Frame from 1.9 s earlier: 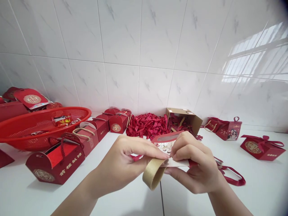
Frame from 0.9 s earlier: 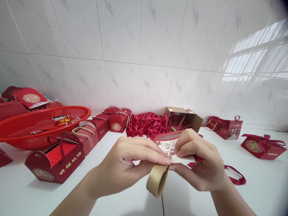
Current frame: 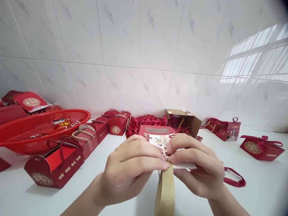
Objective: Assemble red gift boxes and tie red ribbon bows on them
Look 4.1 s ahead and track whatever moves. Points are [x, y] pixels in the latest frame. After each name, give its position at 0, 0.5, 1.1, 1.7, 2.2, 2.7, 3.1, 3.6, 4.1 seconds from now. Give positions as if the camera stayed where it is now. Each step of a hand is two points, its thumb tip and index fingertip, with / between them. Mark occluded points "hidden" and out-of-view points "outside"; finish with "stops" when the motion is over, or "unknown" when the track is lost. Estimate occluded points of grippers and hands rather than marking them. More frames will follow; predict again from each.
red illustrated gift box with gold loop handle: [158, 144] [162, 154] [163, 158] [153, 145] [156, 146] [155, 153] [154, 166] [234, 136] [228, 142]
left hand: [156, 161]/[170, 169] [162, 177]/[175, 168] [166, 193]/[181, 177] [149, 158]/[162, 161] [150, 153]/[161, 156] [154, 149]/[158, 154] [155, 142]/[154, 139] [136, 125]/[128, 134] [131, 158]/[129, 153]
right hand: [173, 168]/[171, 165] [181, 179]/[175, 177] [184, 183]/[178, 189] [168, 163]/[160, 153] [168, 156]/[164, 158] [168, 147]/[165, 149] [167, 146]/[166, 142] [233, 130]/[236, 132] [228, 113]/[236, 105]

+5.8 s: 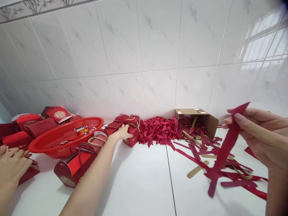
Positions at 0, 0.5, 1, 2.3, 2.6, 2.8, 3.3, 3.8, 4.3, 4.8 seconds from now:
small red gift box with petal flaps: [130, 135] [154, 178] [152, 181] [154, 177] [155, 178] [156, 180] [156, 179] [163, 184] [163, 183] [165, 185]
red satin ribbon: [226, 147] [176, 177] [178, 184] hidden hidden [172, 185] [176, 184] [182, 182] [178, 176] [154, 162]
left hand: [133, 136]/[129, 128] [140, 182]/[158, 168] [154, 173]/[155, 168] [145, 168]/[139, 170] [146, 165]/[144, 168] [147, 169]/[145, 169] [149, 161]/[142, 168] [154, 171]/[145, 182] [147, 157]/[143, 160] [134, 144]/[131, 144]
right hand: [235, 117]/[229, 113] [166, 152]/[172, 161] [170, 167]/[179, 168] unknown

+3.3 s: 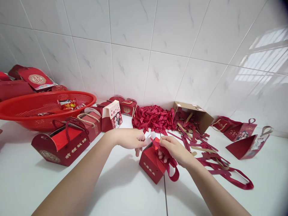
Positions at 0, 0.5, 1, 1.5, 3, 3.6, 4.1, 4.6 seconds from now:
small red gift box with petal flaps: [153, 163] [160, 169] [160, 167] [161, 170] [161, 170] [160, 159] [160, 174] [160, 174]
red satin ribbon: [172, 170] [180, 168] [176, 163] [152, 147] [152, 147] [153, 146] [158, 153] [163, 155]
left hand: [149, 146]/[140, 152] [154, 156]/[144, 166] [146, 141]/[142, 144] [134, 127]/[130, 127] [137, 190]/[143, 183] [145, 159]/[141, 141] [149, 152]/[145, 140] [126, 129]/[132, 127]
right hand: [158, 144]/[160, 148] [160, 145]/[162, 149] [160, 145]/[163, 151] [184, 144]/[186, 156] [184, 181]/[180, 179] [179, 156]/[173, 157] [173, 175]/[165, 160] [196, 148]/[192, 153]

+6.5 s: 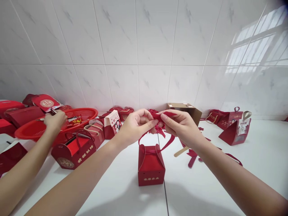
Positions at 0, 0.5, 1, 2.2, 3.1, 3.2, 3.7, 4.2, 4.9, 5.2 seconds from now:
small red gift box with petal flaps: [151, 167] [151, 167] [151, 167] [151, 167] [151, 167] [151, 167] [151, 167] [151, 167] [151, 167] [158, 164]
red satin ribbon: [156, 123] [148, 124] [151, 154] [152, 155] [153, 154] [153, 154] [154, 156] [150, 154] [150, 155] [157, 154]
left hand: [158, 120]/[153, 121] [148, 117]/[151, 119] [108, 157]/[114, 151] [137, 159]/[136, 163] [147, 157]/[156, 154] [147, 158]/[157, 152] [153, 156]/[155, 159] [150, 145]/[150, 156] [142, 154]/[140, 154] [144, 152]/[146, 143]
right hand: [162, 116]/[155, 118] [163, 127]/[152, 125] [194, 145]/[192, 147] [171, 155]/[178, 166] [155, 156]/[155, 161] [158, 157]/[158, 158] [160, 161]/[159, 162] [164, 153]/[168, 155] [166, 164]/[169, 163] [168, 182]/[162, 144]

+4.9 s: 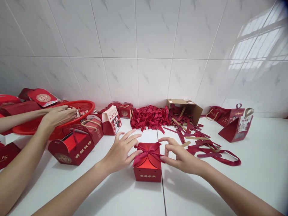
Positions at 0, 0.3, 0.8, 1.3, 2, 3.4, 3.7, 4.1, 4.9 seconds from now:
small red gift box with petal flaps: [148, 164] [153, 163] [222, 131] [220, 127] stops
red satin ribbon: [148, 152] [156, 151] [226, 125] [223, 121] stops
red satin ribbon: hidden hidden hidden [160, 126] [157, 135] stops
dark red handle strap with brass stud: hidden hidden hidden hidden hidden [178, 132] [172, 138] [168, 152] [168, 145]
left hand: [140, 150]/[137, 150] [141, 149]/[144, 139] [138, 149]/[139, 138] [137, 150]/[137, 139] [126, 143]/[122, 135] [128, 139]/[125, 130] [149, 127]/[151, 126] [164, 141]/[168, 141] [158, 134]/[156, 133]
right hand: [164, 161]/[167, 160] [165, 179]/[160, 141] [223, 133]/[234, 125] [190, 120]/[196, 113] [163, 145]/[161, 143] [178, 130]/[176, 130] [172, 129]/[169, 134] [172, 141]/[167, 148] [167, 136]/[163, 133]

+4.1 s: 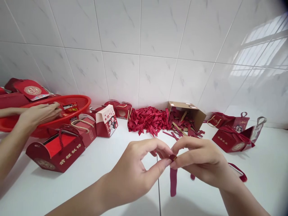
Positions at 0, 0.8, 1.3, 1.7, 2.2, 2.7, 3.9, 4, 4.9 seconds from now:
dark red handle strap with brass stud: [173, 176] [174, 167] [171, 158] [165, 146] [163, 143] [160, 145] [154, 180] [151, 181] [147, 167]
left hand: [167, 159]/[174, 160] [161, 148]/[159, 149] [163, 147]/[167, 158] [162, 145]/[166, 156] [163, 147]/[166, 154] [163, 148]/[162, 158] [158, 154]/[157, 165] [158, 158]/[156, 169] [106, 115]/[96, 107]
right hand: [178, 159]/[172, 170] [172, 152]/[167, 148] [174, 150]/[163, 146] [171, 149]/[163, 147] [168, 148]/[163, 144] [168, 149]/[163, 147] [170, 158]/[160, 144] [169, 164]/[157, 153] [169, 161]/[161, 166]

